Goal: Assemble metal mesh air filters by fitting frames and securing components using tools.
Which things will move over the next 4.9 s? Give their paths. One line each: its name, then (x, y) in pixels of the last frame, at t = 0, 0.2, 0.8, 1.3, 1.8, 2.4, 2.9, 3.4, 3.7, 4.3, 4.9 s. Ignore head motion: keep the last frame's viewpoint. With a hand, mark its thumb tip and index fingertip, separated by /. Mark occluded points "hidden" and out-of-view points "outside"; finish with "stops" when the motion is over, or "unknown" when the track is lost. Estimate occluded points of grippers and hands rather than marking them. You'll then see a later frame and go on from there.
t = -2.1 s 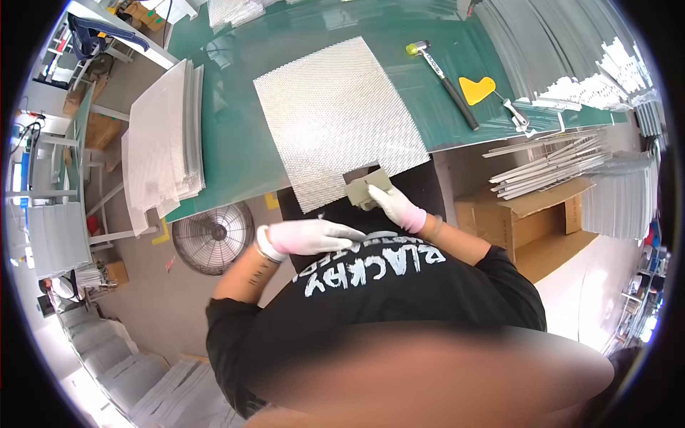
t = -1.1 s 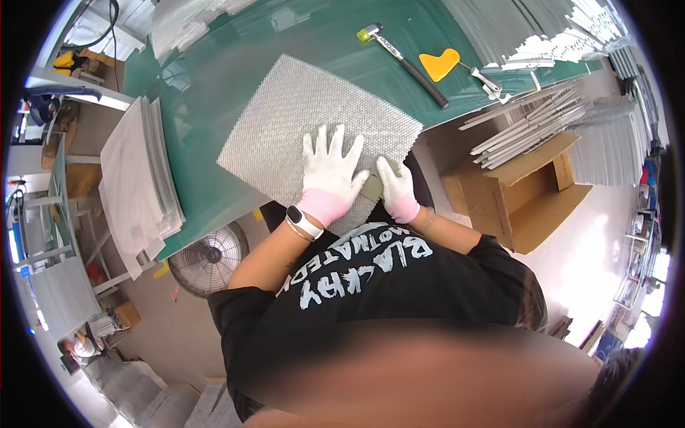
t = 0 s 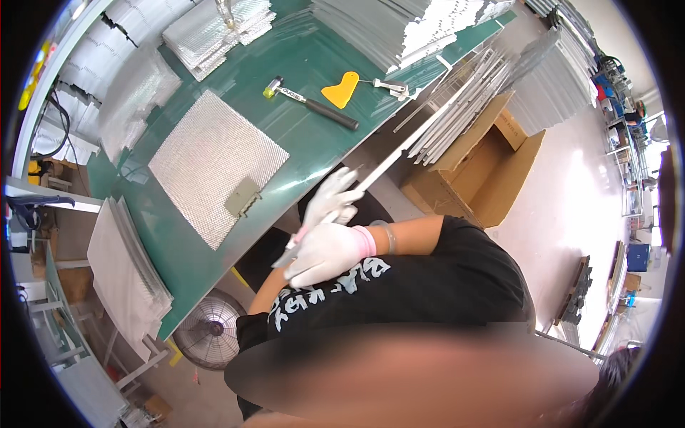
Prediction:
silver metal mesh sheet: (215, 164) (215, 164) (215, 164) (215, 164) (185, 156) (186, 172) (188, 171) (211, 142) (209, 150) (131, 172) (76, 65)
olive-grey plastic latch: (242, 197) (242, 197) (242, 197) (242, 197) (201, 204) (214, 205) (222, 200) (242, 184) (242, 190) (217, 255) (135, 159)
aluminium frame strip: (380, 169) (293, 199) (369, 241) (364, 243) (356, 249) (366, 232) (338, 260) (332, 280) (330, 286) (321, 299) (239, 225)
left hand: (349, 204)/(357, 190) (200, 261)/(213, 239) (237, 280)/(253, 281) (280, 226)/(292, 213) (235, 168)/(242, 158) (254, 158)/(252, 148) (185, 250)/(178, 239) (184, 236)/(173, 219) (205, 240)/(177, 225) (190, 309)/(170, 302) (99, 229)/(81, 219)
right hand: (309, 284)/(309, 273) (357, 164)/(334, 171) (303, 69)/(288, 84) (284, 162)/(278, 162) (298, 203)/(284, 181) (271, 164)/(260, 153) (255, 145)/(256, 146) (305, 129)/(292, 123) (311, 133)/(293, 125) (288, 167)/(270, 161) (215, 62)/(242, 71)

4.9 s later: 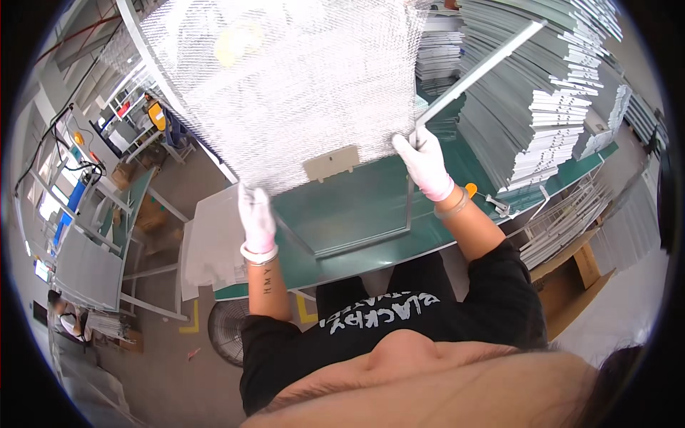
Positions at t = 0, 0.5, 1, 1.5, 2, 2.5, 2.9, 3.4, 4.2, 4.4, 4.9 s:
silver metal mesh sheet: (305, 80) (312, 96) (337, 165) (348, 191) (350, 213) (373, 268) (375, 267) (342, 188) (343, 186) (344, 187) (339, 200)
olive-grey plastic latch: (331, 163) (341, 176) (352, 213) (357, 227) (358, 229) (359, 231) (356, 222) (351, 207) (353, 214) (353, 215) (351, 220)
aluminium frame strip: (364, 243) (363, 232) (357, 228) (360, 231) (356, 219) (365, 225) (394, 213) (354, 208) (359, 216) (359, 218) (351, 223)
left hand: (262, 185)/(250, 170) (288, 198)/(277, 183) (278, 189)/(267, 171) (302, 216)/(294, 202) (297, 248)/(303, 245) (321, 265)/(331, 252) (378, 249)/(389, 232) (267, 205)/(265, 196) (268, 190)/(265, 182) (271, 192)/(269, 187) (279, 200)/(277, 192)
right hand: (394, 138)/(408, 152) (396, 154)/(392, 145) (401, 149)/(397, 140) (402, 178)/(399, 166) (427, 177)/(421, 179) (454, 270)/(453, 254) (455, 265)/(448, 250) (396, 133)/(397, 139) (396, 141)/(402, 97) (407, 150)/(386, 129) (382, 163)/(357, 157)

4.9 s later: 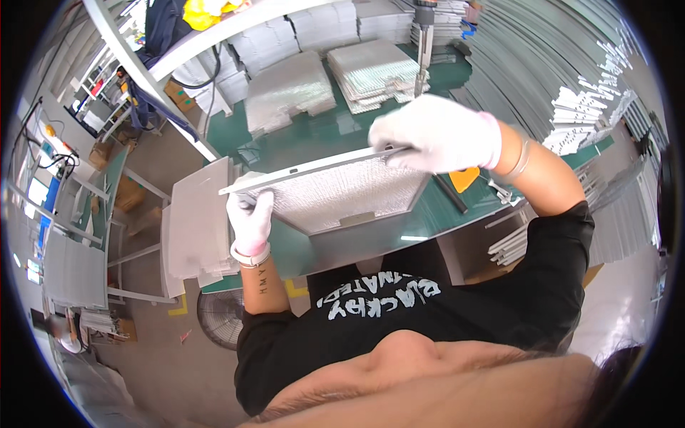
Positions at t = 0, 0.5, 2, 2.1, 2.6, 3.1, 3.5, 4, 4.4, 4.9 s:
silver metal mesh sheet: (342, 195) (336, 199) (347, 189) (351, 186) (353, 186) (349, 196) (346, 196) (343, 189) (347, 179) (284, 203)
olive-grey plastic latch: (358, 219) (351, 225) (361, 221) (364, 219) (367, 213) (358, 218) (354, 219) (347, 204) (355, 200) (293, 198)
aluminium frame strip: (358, 223) (345, 214) (348, 192) (351, 189) (353, 186) (349, 196) (346, 196) (343, 189) (346, 172) (284, 201)
mallet with yellow-green tip: (441, 184) (441, 184) (441, 184) (441, 184) (441, 184) (441, 184) (441, 184) (441, 184) (438, 176) (435, 170)
left hand: (268, 191)/(264, 182) (275, 186)/(230, 178) (256, 179)/(229, 172) (254, 179)/(229, 171) (271, 171)/(245, 162) (286, 183)/(265, 173) (285, 185)/(269, 174) (281, 186)/(264, 173) (270, 198)/(250, 189) (332, 170)/(349, 153)
right hand: (399, 154)/(369, 146) (359, 168)/(317, 158) (310, 152)/(312, 145) (314, 151)/(315, 143) (299, 162)/(294, 148) (301, 181)/(300, 160) (305, 178)/(311, 162) (312, 179)/(314, 157) (448, 156)/(459, 138) (441, 182)/(444, 175)

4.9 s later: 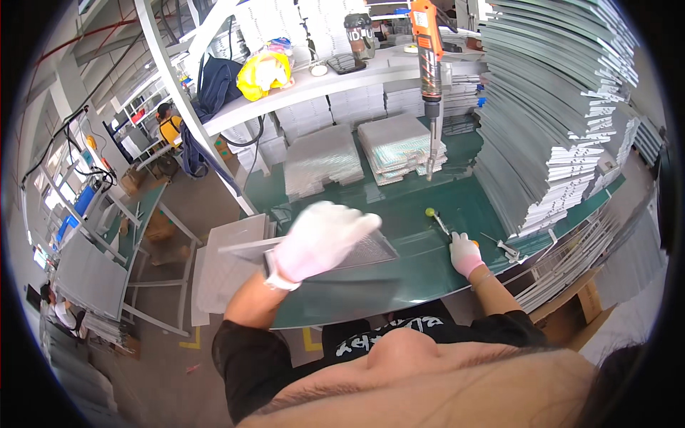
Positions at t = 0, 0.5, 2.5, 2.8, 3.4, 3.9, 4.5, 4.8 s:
silver metal mesh sheet: (316, 257) (327, 245) (315, 236) (320, 226) (317, 227) stops
olive-grey plastic latch: (322, 255) (279, 249) (279, 233) (283, 228) (282, 229) stops
aluminium frame strip: (316, 255) (327, 245) (315, 233) (320, 226) (317, 227) stops
mallet with yellow-green tip: (449, 235) (467, 220) (450, 237) stops
orange power screwdriver with screw feeder: (429, 66) (429, 66) (408, 79) (374, 91) (384, 109) (398, 104) (388, 106) (387, 107)
left hand: (355, 234)/(368, 222) (384, 223)/(379, 211) (397, 233)/(394, 232) (396, 216)/(391, 218) (398, 213)/(393, 212) (397, 213)/(393, 210) (396, 216)/(389, 218) (395, 215)/(388, 218)
right hand: (454, 246)/(457, 240) (484, 244)/(471, 216) (436, 47)/(441, 27) (405, 52)/(397, 33) (396, 91)/(395, 88) (414, 74)/(409, 77) (402, 74)/(396, 79) (394, 74)/(393, 81)

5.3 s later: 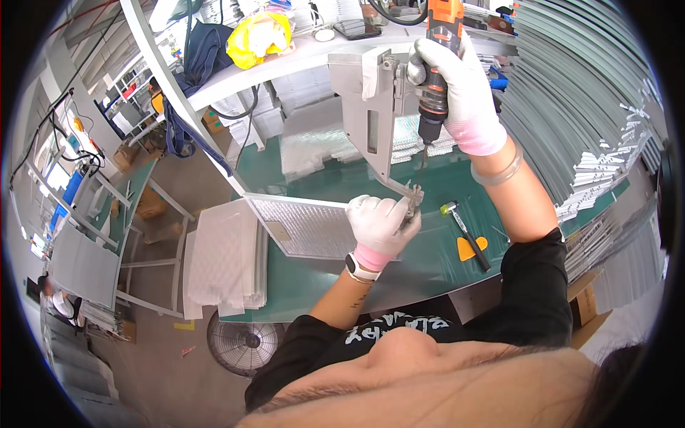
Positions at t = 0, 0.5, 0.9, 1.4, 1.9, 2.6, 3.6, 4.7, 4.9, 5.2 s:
silver metal mesh sheet: (316, 227) (320, 229) (318, 229) (320, 226) (324, 231) (329, 238) (403, 310) (405, 323) (412, 324) (413, 324)
aluminium frame strip: (316, 227) (320, 229) (318, 229) (320, 226) (322, 229) (325, 234) (402, 301) (410, 315) stops
orange power screwdriver with screw feeder: (437, 80) (434, 84) (424, 90) (397, 107) (385, 118) (454, 81) (424, 188) (413, 216) stops
left hand: (411, 210)/(406, 212) (412, 211)/(406, 207) (412, 213)/(404, 212) (412, 214)/(409, 209) (413, 225)/(411, 217) (398, 266)/(385, 268) (386, 300)/(380, 299) (404, 318)/(404, 300) stops
right hand: (425, 46)/(426, 42) (422, 38)/(416, 37) (407, 48)/(408, 53) (389, 98)/(379, 103) (393, 129)/(354, 107) (462, 44)/(452, 47) (414, 175)/(409, 183) (397, 240)/(374, 199) (410, 249)/(381, 211) (411, 247)/(377, 212)

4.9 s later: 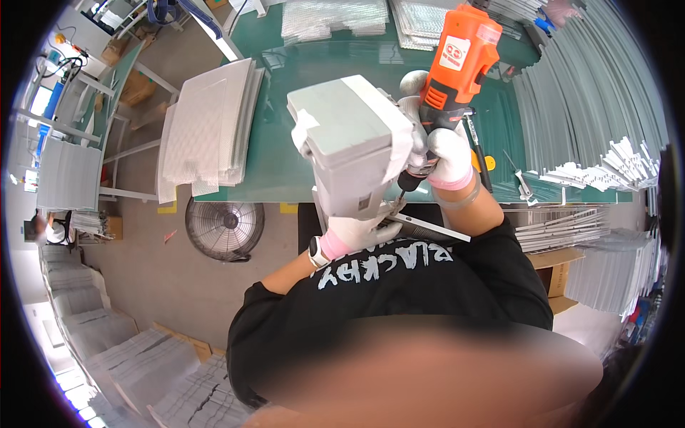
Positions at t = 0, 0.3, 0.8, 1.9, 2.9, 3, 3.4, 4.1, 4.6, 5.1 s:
silver metal mesh sheet: (401, 230) (402, 230) (391, 215) (376, 176) (379, 173) (378, 174) (372, 145) (360, 86) (345, 91) (247, 78)
olive-grey plastic latch: hidden hidden hidden (384, 123) (387, 120) (386, 120) (378, 82) (322, 55) hidden hidden
aluminium frame strip: (405, 221) (405, 221) (392, 206) (376, 176) (379, 173) (378, 174) (372, 145) (360, 86) (345, 91) (247, 78)
mallet with yellow-green tip: (477, 148) (477, 148) (477, 148) (460, 127) (459, 153) (458, 156) (422, 131) (490, 172) (469, 159) hidden
orange power screwdriver with screw feeder: (441, 109) (436, 108) (546, 46) (520, 19) stops
left hand: (396, 222)/(399, 203) (396, 222)/(399, 201) (386, 197)/(377, 185) (302, 237)/(303, 224) (320, 242)/(313, 222) (321, 237)/(310, 216) (378, 216)/(352, 169) (430, 137)/(425, 110) (419, 146)/(403, 124) (162, 108)/(203, 104)
right hand: (429, 138)/(401, 82) (433, 136)/(395, 81) (581, 6)/outside (467, 148)/(466, 127) (462, 177)/(465, 152) (460, 179)/(464, 154) (424, 157)/(429, 134) (516, 217)/(515, 178) (480, 186)/(475, 157) (399, 98)/(416, 71)

